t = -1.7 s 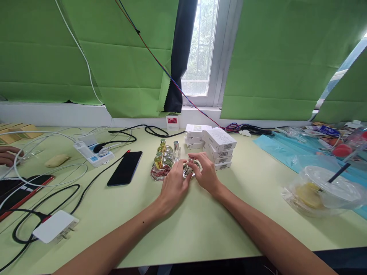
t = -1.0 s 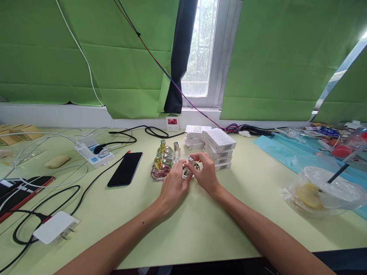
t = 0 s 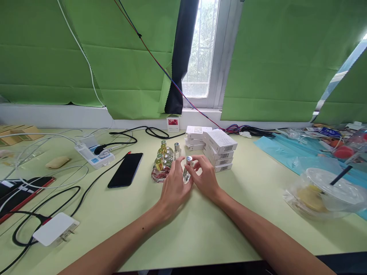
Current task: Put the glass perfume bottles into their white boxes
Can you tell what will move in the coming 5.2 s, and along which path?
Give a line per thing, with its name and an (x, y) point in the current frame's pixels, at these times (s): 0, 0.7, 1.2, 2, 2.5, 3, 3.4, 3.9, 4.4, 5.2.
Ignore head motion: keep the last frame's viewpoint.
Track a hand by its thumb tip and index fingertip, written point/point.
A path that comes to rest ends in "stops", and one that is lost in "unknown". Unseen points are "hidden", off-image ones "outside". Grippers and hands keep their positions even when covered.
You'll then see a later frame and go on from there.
clear glass perfume bottle: (187, 173) (186, 176) hidden hidden hidden hidden (177, 167) (177, 167) (177, 167) hidden
white perfume box: (221, 140) (221, 140) (221, 140) (221, 140) (221, 140) (221, 140) (221, 140) (220, 139) (220, 139) (194, 153)
left hand: (190, 173)/(186, 159) (188, 178)/(184, 160) (187, 179)/(185, 161) (187, 174)/(183, 159) (188, 173)/(180, 156) (191, 176)/(186, 158) (199, 188)/(201, 189) (201, 192)/(203, 195) (201, 192)/(202, 197) (197, 176)/(199, 171)
right hand: (188, 166)/(189, 162) (185, 171)/(181, 161) (185, 172)/(181, 161) (186, 169)/(183, 161) (188, 166)/(184, 161) (193, 161)/(189, 161) (207, 157)/(205, 150) (217, 145)/(222, 135) (216, 144)/(221, 136) (207, 158)/(206, 147)

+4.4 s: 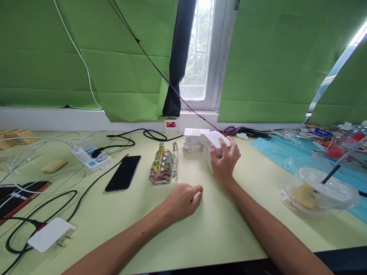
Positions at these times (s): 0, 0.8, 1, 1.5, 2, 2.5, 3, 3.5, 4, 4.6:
white perfume box: (217, 141) (191, 155) (189, 154) (184, 151) (184, 157) (184, 163) (184, 164) (183, 166) (186, 165) (187, 165)
left hand: (199, 194)/(201, 198) (195, 178)/(196, 172) (194, 177)/(195, 169) (183, 167)/(182, 162) (180, 166)/(171, 153) (182, 166)/(183, 160) (179, 165)/(180, 161) (179, 163)/(177, 159) (184, 168)/(180, 159) (182, 167)/(179, 157)
right hand: (214, 146)/(218, 138) (204, 160)/(203, 149) (207, 161)/(203, 150) (187, 171)/(195, 149) (182, 179)/(193, 147) (182, 185)/(191, 149) (180, 191)/(191, 149) (181, 193)/(189, 149) (182, 176)/(190, 147) (184, 174)/(187, 152)

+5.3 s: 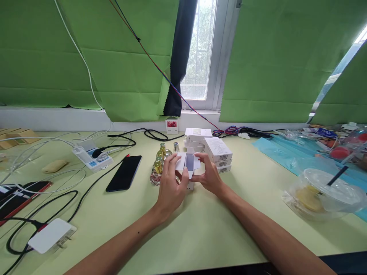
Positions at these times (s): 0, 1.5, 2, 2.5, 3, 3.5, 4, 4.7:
white perfume box: (189, 166) (192, 168) (192, 169) (192, 170) (192, 170) (192, 171) (195, 174) (202, 182)
left hand: (185, 168)/(183, 158) (195, 174)/(187, 160) (197, 174)/(190, 157) (199, 174)/(189, 155) (200, 174)/(186, 154) (200, 175)/(188, 156) (203, 181)/(191, 160) (210, 194)/(197, 166)
right hand: (186, 175)/(194, 157) (201, 161)/(193, 156) (199, 160)/(191, 157) (198, 162)/(190, 157) (198, 161)/(189, 156) (198, 160)/(188, 155) (203, 155)/(189, 158) (180, 147)/(179, 145)

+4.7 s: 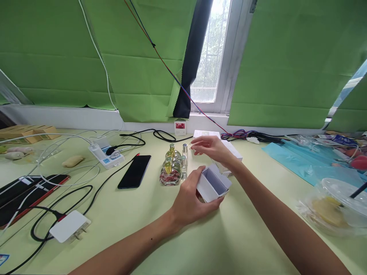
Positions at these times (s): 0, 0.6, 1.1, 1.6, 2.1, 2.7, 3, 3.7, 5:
clear glass perfume bottle: (184, 171) (185, 171) (191, 169) (193, 167) (194, 166) (201, 165) stops
white perfume box: (213, 184) (219, 191) (221, 193) stops
left hand: (220, 197)/(207, 168) (224, 208)/(215, 171) (225, 210)/(217, 172) (226, 212)/(218, 173) stops
right hand: (191, 147)/(190, 146) (182, 163)/(179, 162) (192, 159)/(183, 161) (186, 160)/(188, 156) (188, 165)/(188, 157) (199, 160)/(191, 149) (186, 153)/(179, 147) (191, 151)/(185, 153) (190, 149)/(184, 150)

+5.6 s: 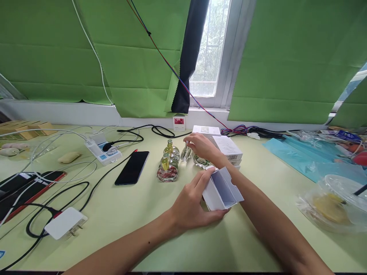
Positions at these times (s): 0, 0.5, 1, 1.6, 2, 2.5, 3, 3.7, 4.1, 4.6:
clear glass perfume bottle: (186, 154) (187, 154) (190, 153) (197, 151) (196, 152) (196, 152) (197, 152) (200, 148) (201, 146) hidden
clear glass perfume bottle: (171, 163) (171, 163) (171, 163) (171, 163) (171, 163) (171, 163) (171, 163) (171, 163) (171, 163) (180, 167)
right hand: (188, 144)/(183, 143) (187, 144)/(187, 144) (192, 142)/(191, 143) (199, 142)/(198, 139) (198, 165)/(191, 145) (201, 162)/(194, 148) (200, 161)/(199, 150) (178, 150)/(172, 146) (177, 160)/(164, 158) (185, 155)/(174, 159)

